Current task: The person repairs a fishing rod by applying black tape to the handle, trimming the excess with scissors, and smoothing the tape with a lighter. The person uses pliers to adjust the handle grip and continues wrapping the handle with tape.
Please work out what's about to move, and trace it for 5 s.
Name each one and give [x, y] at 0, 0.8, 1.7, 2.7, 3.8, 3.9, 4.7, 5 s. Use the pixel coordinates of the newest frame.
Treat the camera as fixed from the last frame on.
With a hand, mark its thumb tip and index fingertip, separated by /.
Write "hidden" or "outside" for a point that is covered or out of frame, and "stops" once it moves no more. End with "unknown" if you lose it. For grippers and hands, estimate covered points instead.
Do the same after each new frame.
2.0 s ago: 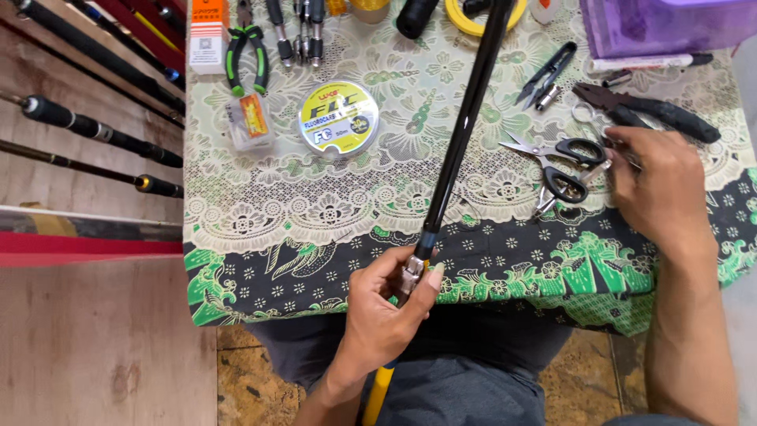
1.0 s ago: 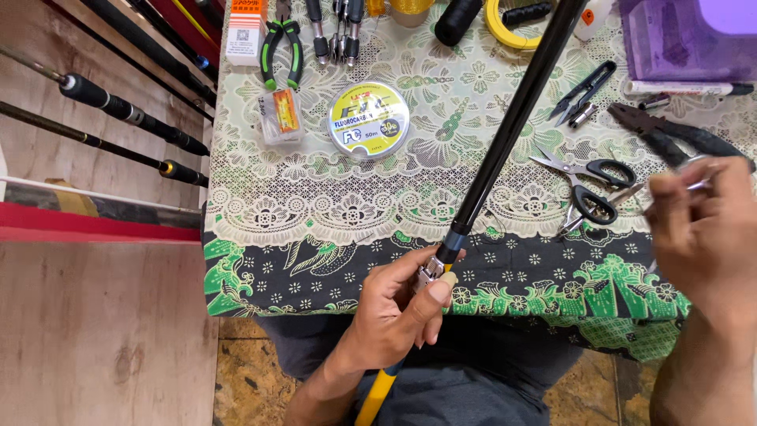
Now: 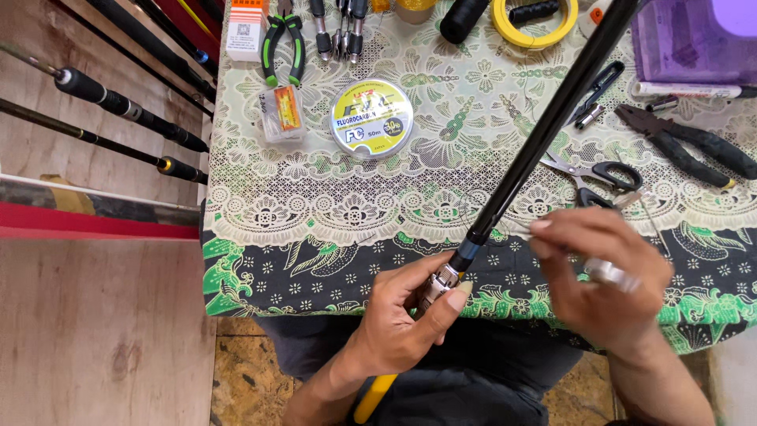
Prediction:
black and yellow fishing rod: [493, 213] [516, 224] [516, 224] [516, 224] [520, 224] [522, 225] [529, 229] [531, 229]
slim silver scissors: [591, 263] [561, 302] [561, 300] [564, 304] [571, 301] [577, 299] [567, 318] [579, 315]
left hand: [465, 293]/[469, 259] [488, 321]/[472, 273] [488, 319]/[483, 291] [500, 329]/[475, 296] [501, 321]/[478, 287] [501, 322]/[483, 280] [495, 320]/[493, 287] [497, 327]/[491, 291]
right hand: [537, 237]/[546, 233] [523, 264]/[530, 270] [523, 266]/[527, 269] [531, 266]/[533, 271] [531, 260]/[538, 270] [529, 261]/[543, 266] [540, 285]/[536, 281] [536, 272]/[545, 276]

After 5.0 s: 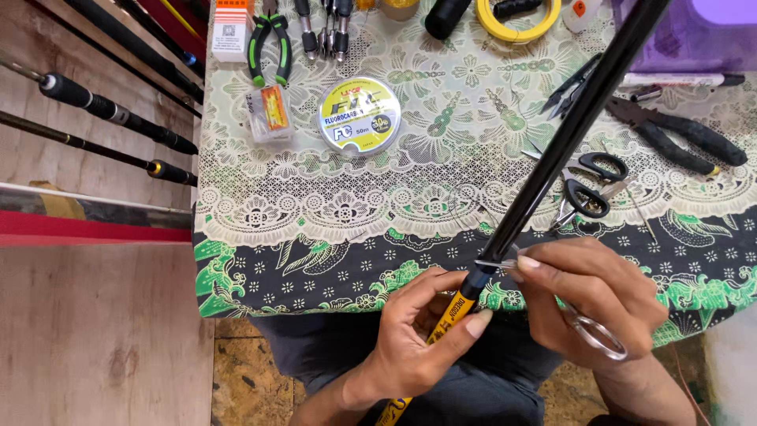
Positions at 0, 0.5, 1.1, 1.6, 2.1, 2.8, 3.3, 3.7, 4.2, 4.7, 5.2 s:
black and yellow fishing rod: [513, 220] [510, 220] [527, 222] [511, 220] [507, 221] [512, 221] [509, 221] [511, 221] [497, 216] [501, 215] [472, 211]
slim silver scissors: [561, 303] [549, 303] [565, 311] [552, 300] [546, 305] [551, 305] [582, 303] [570, 296] [583, 291] [556, 290] [640, 164]
left hand: [483, 318]/[477, 283] [477, 311]/[479, 282] [486, 322]/[471, 282] [483, 311]/[465, 274] [483, 311]/[460, 276] [475, 308]/[464, 273] [475, 306]/[460, 272] [471, 313]/[466, 278] [472, 287]/[452, 260] [466, 286]/[448, 265] [432, 268]/[421, 245]
right hand: [518, 262]/[527, 265] [523, 271]/[520, 277] [526, 278]/[532, 275] [513, 263]/[520, 269] [519, 276]/[518, 269] [512, 276]/[517, 269] [540, 266]/[545, 266] [523, 269]/[538, 265] [535, 254]/[541, 254] [513, 252]/[517, 258] [621, 171]/[632, 165]

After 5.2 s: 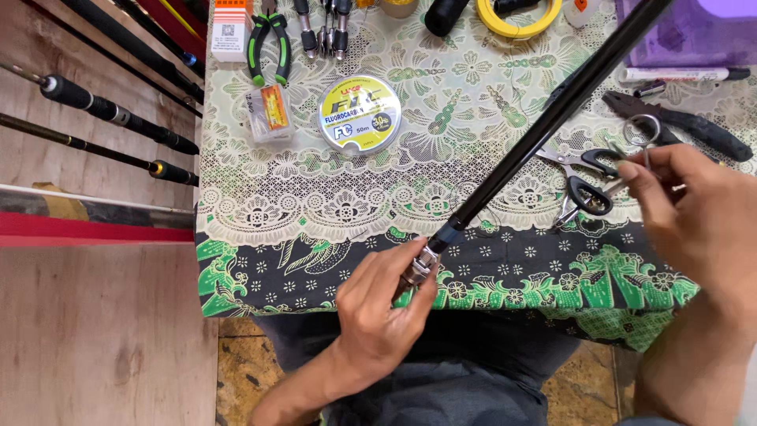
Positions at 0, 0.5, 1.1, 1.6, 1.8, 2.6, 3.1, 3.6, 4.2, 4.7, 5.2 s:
black and yellow fishing rod: [473, 208] [483, 208] [534, 215] [550, 209] [549, 209] [548, 207] [544, 205] [544, 205] [540, 205] [541, 205] [528, 219]
left hand: [433, 266]/[421, 243] [444, 262]/[438, 238] [506, 279]/[484, 232] [510, 249]/[522, 228] [511, 249]/[522, 225] [512, 247]/[518, 225] [508, 246]/[517, 224] [508, 243]/[519, 224] [501, 243]/[515, 223] [502, 246]/[514, 223] [507, 273]/[506, 269]
right hand: [624, 167]/[635, 161] [644, 141]/[658, 137] [608, 146]/[556, 169] [625, 145]/[572, 162] [624, 143]/[573, 163] [619, 143]/[570, 163] [612, 142]/[564, 163] [609, 140]/[564, 161] [604, 139]/[561, 160] [603, 143]/[560, 162] [577, 153]/[563, 173]

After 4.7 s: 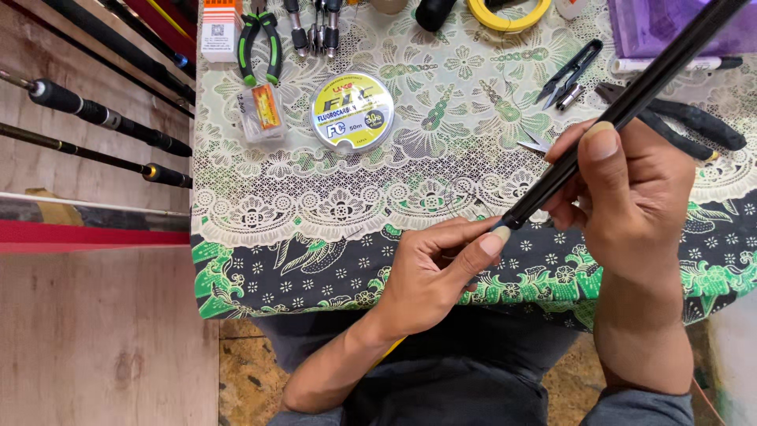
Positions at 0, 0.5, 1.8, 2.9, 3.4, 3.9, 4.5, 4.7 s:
black and yellow fishing rod: [535, 199] [523, 213] [502, 222] [458, 215] [451, 216] [461, 219] stops
gold-tinted metal nail clipper: hidden hidden [615, 173] [624, 167] [642, 174] [668, 178] [621, 207] [616, 211]
left hand: [497, 241]/[508, 218] [502, 268]/[502, 264] [494, 296]/[458, 231] [454, 277]/[420, 230] [448, 270]/[417, 224] [459, 272]/[429, 238] [456, 273]/[426, 255] [458, 278]/[433, 264]
right hand: [595, 135]/[553, 155] [569, 146]/[557, 166] [671, 180]/[677, 179] [611, 161]/[626, 164] [649, 152]/[661, 166] [696, 167]/[671, 187] [633, 209]/[621, 213] [629, 213]/[618, 218]

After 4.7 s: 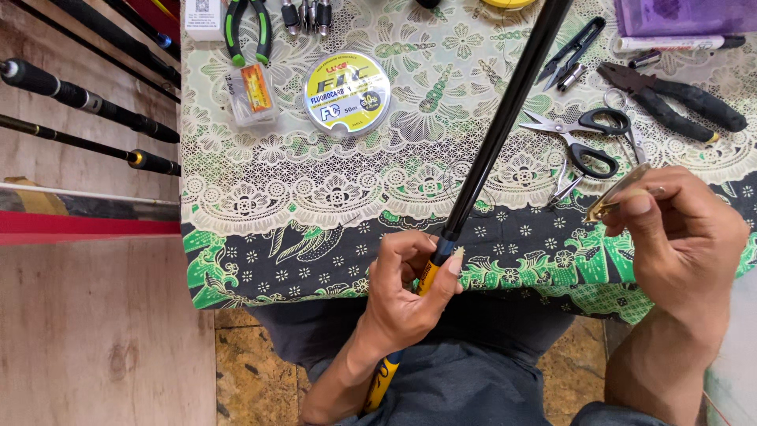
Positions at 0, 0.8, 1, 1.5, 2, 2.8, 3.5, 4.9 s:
black and yellow fishing rod: [465, 205] [472, 206] [471, 205] [478, 202] [481, 198] [511, 202] [494, 199] [484, 201]
gold-tinted metal nail clipper: [619, 194] [613, 200] [602, 207] [569, 216] [555, 222] [579, 246] [509, 273] [506, 248]
left hand: [459, 265]/[433, 250] [467, 267]/[441, 256] [471, 272]/[434, 222] [469, 259]/[446, 226] [443, 237]/[445, 241] [457, 266]/[460, 263] [460, 271]/[467, 273] [442, 235]/[446, 235]
right hand: [634, 195]/[621, 201] [628, 205]/[616, 207] [617, 211]/[602, 224] [590, 225]/[573, 225] [571, 231]/[558, 227] [593, 269]/[633, 222] [500, 310]/[552, 284] [503, 280]/[552, 258]

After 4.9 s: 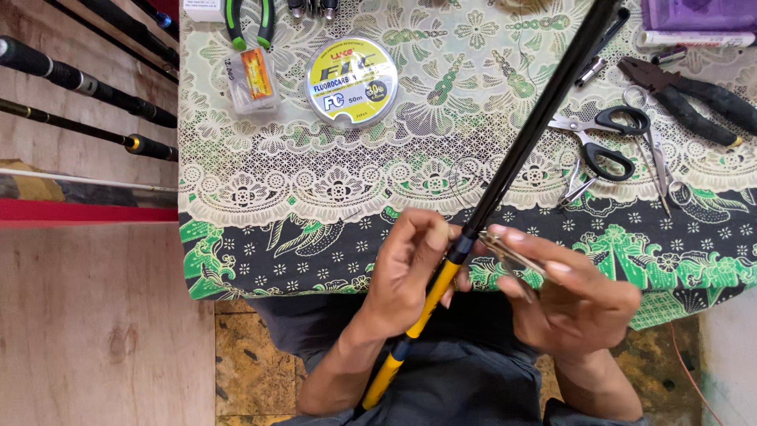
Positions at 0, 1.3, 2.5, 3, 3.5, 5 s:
black and yellow fishing rod: [490, 204] [499, 211] [517, 219] [457, 244] [411, 257] [392, 257]
gold-tinted metal nail clipper: [511, 256] [666, 170] [695, 179] [695, 179] [695, 179] hidden
black-handled scissors: [596, 136] [596, 136] [596, 136] [596, 136] [596, 136] [673, 108]
left hand: [444, 238]/[448, 238] [422, 255]/[456, 260] [433, 291]/[429, 257] [493, 225]/[495, 175] [505, 170]/[510, 155] [460, 145]/[465, 145]
right hand: [506, 287]/[560, 269] [665, 140]/[678, 151] [530, 208]/[501, 211] [412, 287]/[397, 308] [389, 299]/[402, 304] [659, 134]/[702, 97]

